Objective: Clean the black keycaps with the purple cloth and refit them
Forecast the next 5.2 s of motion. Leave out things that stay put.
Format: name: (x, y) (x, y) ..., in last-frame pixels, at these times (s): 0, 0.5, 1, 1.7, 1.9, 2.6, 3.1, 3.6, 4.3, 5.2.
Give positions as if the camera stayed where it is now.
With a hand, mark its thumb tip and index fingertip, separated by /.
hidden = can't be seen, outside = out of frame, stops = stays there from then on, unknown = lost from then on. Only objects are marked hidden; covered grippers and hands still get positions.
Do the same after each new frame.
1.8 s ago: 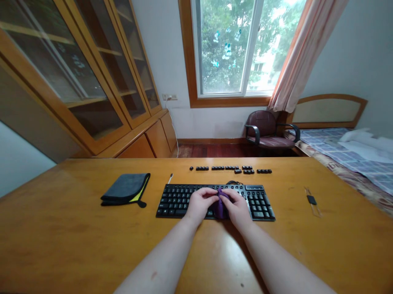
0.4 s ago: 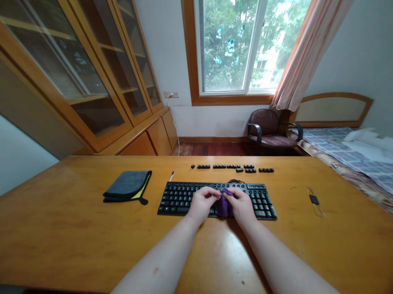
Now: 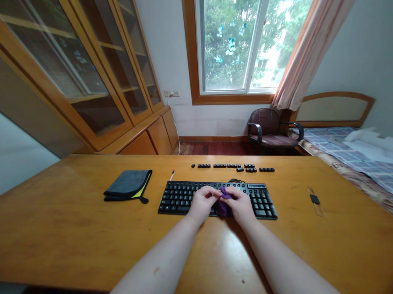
left hand: (220, 195)/(220, 196) (221, 196)/(220, 194) (221, 195)/(220, 189) (218, 192)/(218, 187) (219, 192)/(220, 188) (220, 194)/(221, 191) (219, 193)/(220, 191) (220, 195)/(221, 191) (221, 195)/(220, 187) (218, 199)/(221, 186)
right hand: (221, 198)/(221, 192) (225, 193)/(223, 192) (226, 191)/(224, 189) (224, 194)/(223, 191) (223, 195)/(222, 190) (223, 196)/(224, 195) (223, 195)/(221, 192) (223, 196)/(223, 195) (228, 190)/(225, 190) (221, 197)/(220, 193)

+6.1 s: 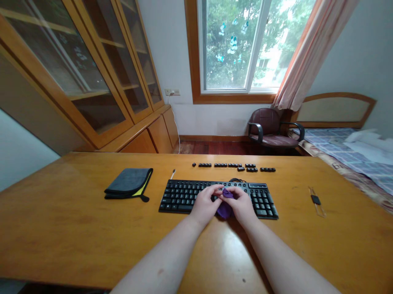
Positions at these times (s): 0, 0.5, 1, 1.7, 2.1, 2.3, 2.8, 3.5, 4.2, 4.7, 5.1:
small black keycap: hidden (223, 193) (221, 191) (215, 186) (217, 169) (220, 183) (221, 186) (221, 186) hidden hidden hidden
left hand: (220, 198)/(223, 187) (224, 199)/(222, 185) (222, 196)/(223, 185) (215, 189)/(218, 183) (216, 174)/(220, 168) (219, 185)/(223, 179) (220, 188)/(223, 185) (221, 188)/(223, 187) (221, 193)/(225, 190) (218, 192)/(225, 187) (218, 192)/(225, 187)
right hand: (222, 196)/(223, 193) (227, 190)/(227, 189) (227, 190)/(228, 188) (230, 188)/(230, 188) stops

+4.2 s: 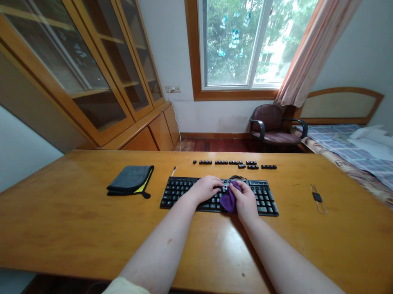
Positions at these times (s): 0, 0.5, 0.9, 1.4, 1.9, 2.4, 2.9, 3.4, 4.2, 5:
left hand: (221, 190)/(225, 187) (218, 189)/(226, 184) (218, 189)/(225, 184) (222, 186)/(224, 184) (222, 185)/(223, 183) (222, 185)/(224, 183) (223, 185)/(224, 184) (223, 186)/(223, 185) (222, 188)/(224, 188) (236, 167)/(238, 167)

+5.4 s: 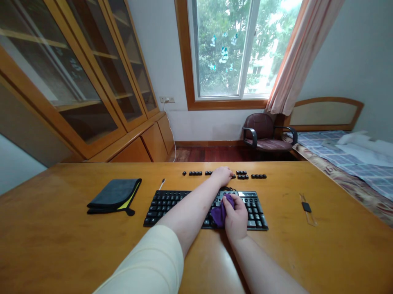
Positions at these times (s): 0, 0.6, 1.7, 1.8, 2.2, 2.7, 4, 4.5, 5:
purple cloth: (220, 212) (221, 213) (212, 215) (212, 215) (213, 216) (213, 216) stops
wide black keycap: (232, 176) (224, 179) (209, 204) (208, 204) (207, 203) (207, 204) stops
left hand: (232, 177)/(234, 176) (221, 182)/(223, 180) (209, 208)/(208, 200) (209, 209)/(208, 201) (209, 207)/(208, 199) (212, 210)/(208, 201) (206, 204)/(209, 196) stops
right hand: (225, 197)/(226, 197) (223, 198)/(225, 196) (210, 207)/(212, 196) (211, 206)/(213, 197) (214, 201)/(214, 197) (214, 202)/(213, 197) (212, 205)/(211, 202) (209, 207)/(206, 199) (210, 206)/(210, 202)

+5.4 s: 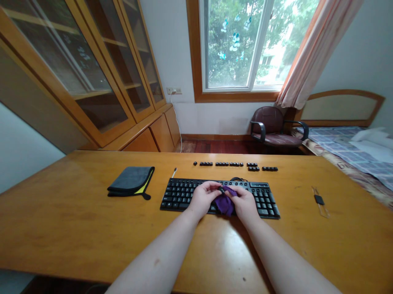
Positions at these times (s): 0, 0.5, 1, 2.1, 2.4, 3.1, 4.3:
purple cloth: (225, 203) (225, 190) (228, 195) (228, 196) (224, 199) (225, 195) (227, 196)
left hand: (221, 192)/(221, 185) (220, 194)/(219, 189) (225, 199)/(225, 196) (221, 191)/(222, 185) (221, 192)/(222, 184) (220, 198)/(220, 180) (223, 192)/(221, 184)
right hand: (226, 192)/(224, 189) (230, 193)/(223, 184) (228, 190)/(226, 188) (233, 187)/(229, 185) (226, 192)/(223, 190) (224, 196)/(222, 196) (233, 187)/(231, 185)

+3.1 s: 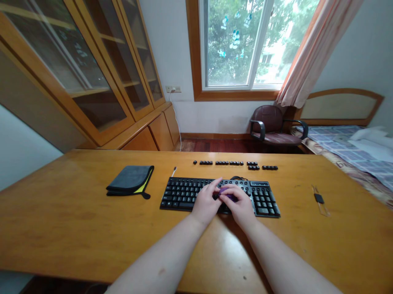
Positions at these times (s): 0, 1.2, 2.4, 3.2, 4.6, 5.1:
purple cloth: (225, 194) (227, 195) (224, 196) (228, 200) (244, 196) (244, 196)
wide black keycap: hidden (220, 187) (222, 187) (222, 187) (231, 182) (230, 183)
left hand: (220, 197)/(220, 179) (223, 191)/(221, 183) (222, 191)/(223, 186) (217, 188)/(222, 182) (235, 211)/(234, 193) unknown
right hand: (224, 195)/(222, 195) (232, 186)/(231, 184) (228, 191)/(223, 186) (227, 191)/(225, 188) (233, 182)/(231, 181) (232, 183)/(230, 183)

